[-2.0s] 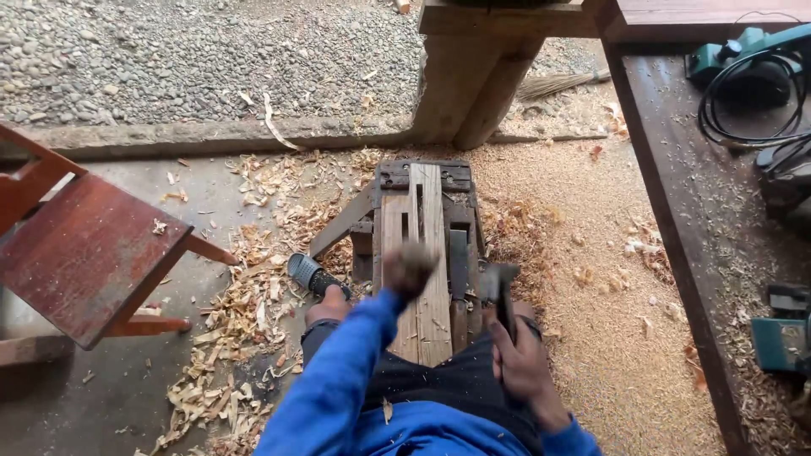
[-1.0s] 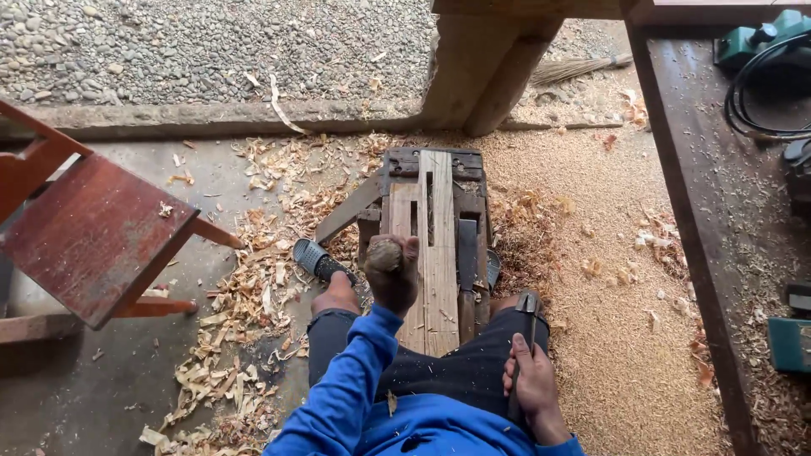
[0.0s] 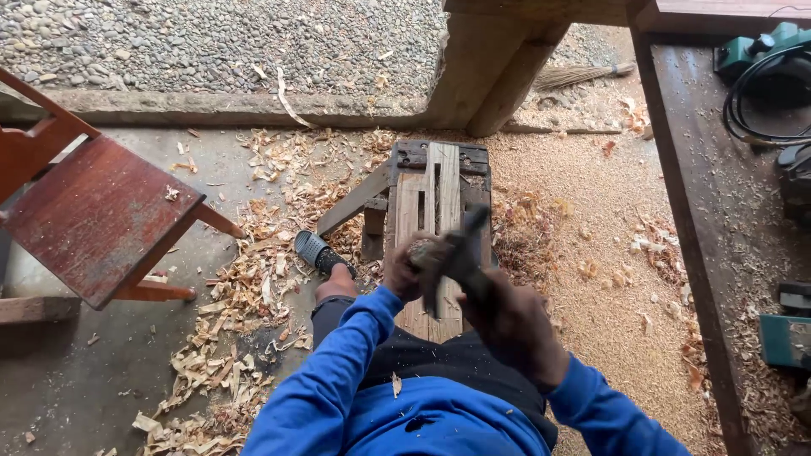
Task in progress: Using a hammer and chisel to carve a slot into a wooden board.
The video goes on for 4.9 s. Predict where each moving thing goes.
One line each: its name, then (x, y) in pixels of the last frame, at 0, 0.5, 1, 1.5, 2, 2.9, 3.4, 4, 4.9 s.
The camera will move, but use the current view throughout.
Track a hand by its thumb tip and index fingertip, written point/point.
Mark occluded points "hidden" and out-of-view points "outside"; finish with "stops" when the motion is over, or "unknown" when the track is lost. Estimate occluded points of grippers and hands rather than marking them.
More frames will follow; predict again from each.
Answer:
narrow chisel with wooden handle: (422, 253) (415, 238) (433, 315) (445, 316) (421, 166) (425, 308) (428, 312) (437, 319) (431, 296)
claw hammer: (461, 266) (457, 264) (531, 343) (528, 341) (536, 336) (517, 335) (497, 363) (456, 406) (449, 360)
left hand: (441, 258)/(436, 248) (437, 236)/(434, 227) (445, 345)/(453, 336) (455, 317)/(454, 311) (459, 192)/(455, 183) (435, 352)/(454, 340) (441, 354)/(437, 340) (461, 352)/(449, 344) (454, 338)/(443, 335)
right hand: (478, 305)/(495, 286) (462, 296)/(483, 293) (522, 340)/(515, 357) (526, 332)/(514, 349) (533, 332)/(518, 347) (513, 327)/(504, 347) (492, 366)/(486, 385) (478, 387)/(480, 374) (465, 378)/(469, 362)

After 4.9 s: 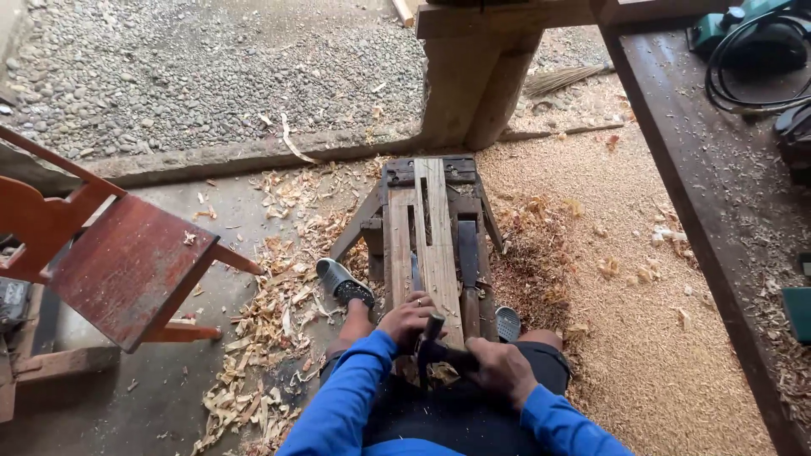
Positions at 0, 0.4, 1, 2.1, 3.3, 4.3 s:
narrow chisel with wooden handle: (419, 294) (420, 290) (421, 299) (420, 309) (409, 209) (413, 286)
claw hammer: (450, 357) (442, 356) (455, 416) (468, 413) (451, 322) (436, 345)
left hand: (448, 332)/(436, 330) (443, 329)/(435, 325) (442, 318)/(434, 317) (434, 332)/(434, 320) (431, 222)/(425, 218) (423, 323)/(432, 316)
right hand: (469, 374)/(470, 357) (471, 363)/(469, 354) (459, 383)/(462, 371) (460, 391)/(470, 375) (449, 342)/(463, 332) (457, 355)/(458, 344)

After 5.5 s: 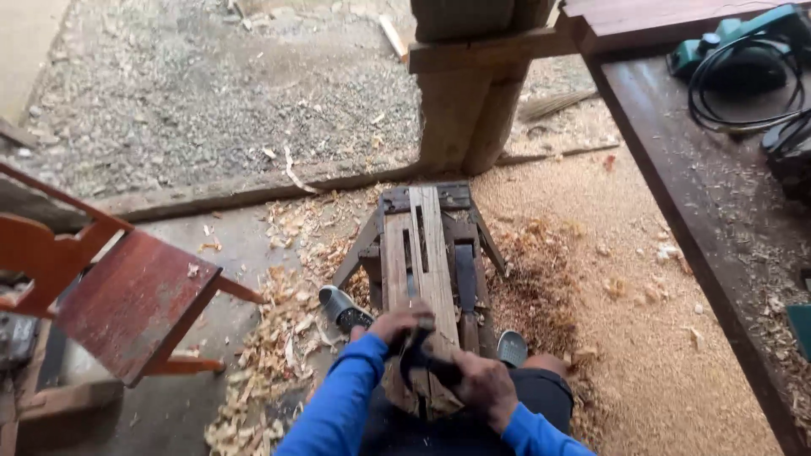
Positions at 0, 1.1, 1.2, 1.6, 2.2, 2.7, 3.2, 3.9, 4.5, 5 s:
narrow chisel with wooden handle: (416, 308) (417, 321) (419, 324) (416, 326) (419, 300) (415, 288) (415, 292) (417, 301) (411, 291) (367, 220)
claw hammer: (433, 364) (442, 447) (462, 455) (452, 442) (468, 428) (433, 343) (435, 351) (442, 378) (432, 359) (473, 368)
left hand: (422, 324)/(428, 321) (427, 346)/(427, 334) (426, 347)/(428, 336) (420, 344)/(425, 337) (429, 320)/(429, 311) (425, 316)/(430, 311) (421, 322)/(430, 318) (421, 326)/(424, 317) (417, 325)/(425, 319) (377, 202)/(369, 207)
right hand: (459, 368)/(458, 356) (445, 423)/(453, 405) (445, 408)/(454, 394) (447, 409)/(458, 404) (458, 400)/(461, 386) (446, 362)/(456, 355) (449, 367)/(457, 361) (452, 390)/(464, 375) (449, 372)/(454, 357) unknown

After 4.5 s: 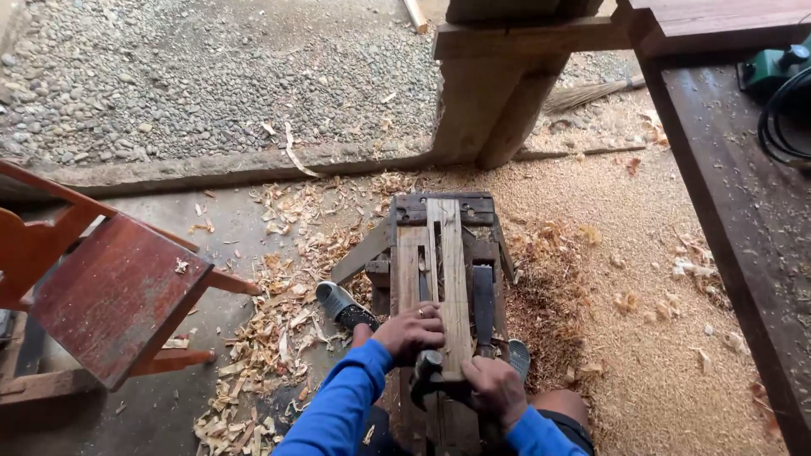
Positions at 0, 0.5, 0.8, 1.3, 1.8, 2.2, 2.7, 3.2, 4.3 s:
narrow chisel with wooden handle: (426, 314) (388, 251) (411, 272) (370, 229) (424, 357) (426, 354) (428, 353) (425, 340) (427, 338)
claw hammer: (444, 385) (486, 396) (510, 402) (504, 388) (510, 397) outside outside (446, 424) (439, 426)
left hand: (431, 351)/(440, 348) (401, 231)/(390, 234) (419, 277)/(415, 254) (398, 221)/(387, 218) (462, 403)/(449, 387) (452, 388)/(449, 380) (446, 386)/(448, 376) (433, 388)/(442, 378) (435, 373)/(443, 365)

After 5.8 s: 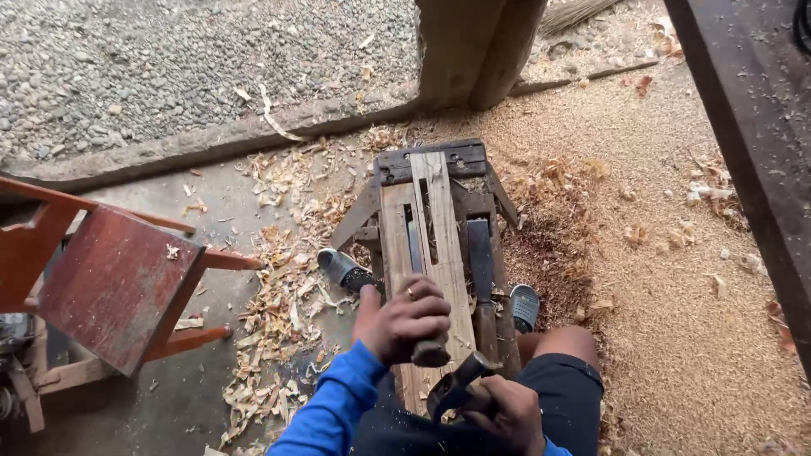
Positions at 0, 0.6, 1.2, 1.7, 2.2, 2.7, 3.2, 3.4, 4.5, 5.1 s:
narrow chisel with wooden handle: (422, 298) (423, 297) (420, 289) (426, 295) (422, 297) (420, 288) (421, 289) (418, 274) (419, 275) (369, 160)
claw hammer: (465, 393) (481, 431) (440, 369) (452, 391) (476, 451) (438, 363) (471, 436) (442, 345) (441, 368) (492, 390)
left hand: (447, 339)/(440, 322) (442, 340)/(444, 325) (436, 344)/(439, 327) (437, 332)/(445, 320) (434, 330)/(443, 320) (429, 323)/(440, 317) (433, 326)/(439, 310) (431, 321)/(439, 307) (434, 317)/(435, 302) (387, 151)/(385, 150)
right hand: (463, 410)/(479, 389) (471, 431)/(481, 398) (453, 381)/(467, 363) (455, 406)/(468, 384) (465, 417)/(474, 397) (454, 374)/(473, 360) (471, 401)/(483, 392) (452, 361)/(471, 347) (455, 373)/(472, 359) (480, 393)/(490, 383)

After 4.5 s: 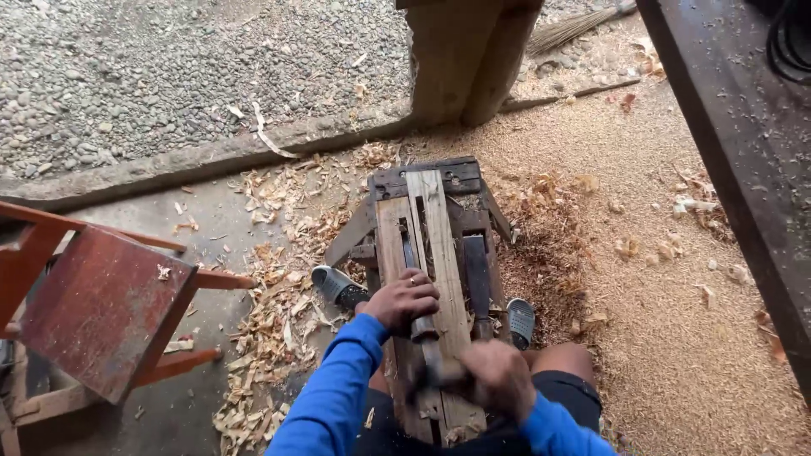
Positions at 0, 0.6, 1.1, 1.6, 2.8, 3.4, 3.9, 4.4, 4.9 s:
narrow chisel with wooden handle: (416, 285) (363, 173) (391, 210) (396, 206) (397, 201) (404, 216) (414, 293) (389, 164) (377, 167)
claw hammer: (440, 377) (491, 398) (518, 377) (514, 319) (520, 265) (445, 208) (487, 284) (584, 391) (566, 375)
left hand: (431, 326)/(432, 311) (381, 164)/(378, 163) (417, 208)/(411, 212) (420, 205)/(411, 201) (417, 203)/(410, 199) (428, 220)/(414, 195) (440, 277)/(428, 272) (415, 152)/(402, 148) (401, 131)/(396, 141)
right hand: (454, 381)/(470, 367) (480, 401)/(489, 390) (506, 393)/(506, 383) (501, 337)/(495, 339) (500, 284)/(492, 293) (447, 245)/(467, 231) (484, 308)/(490, 288) (588, 375)/(566, 396) (571, 372)/(546, 388)

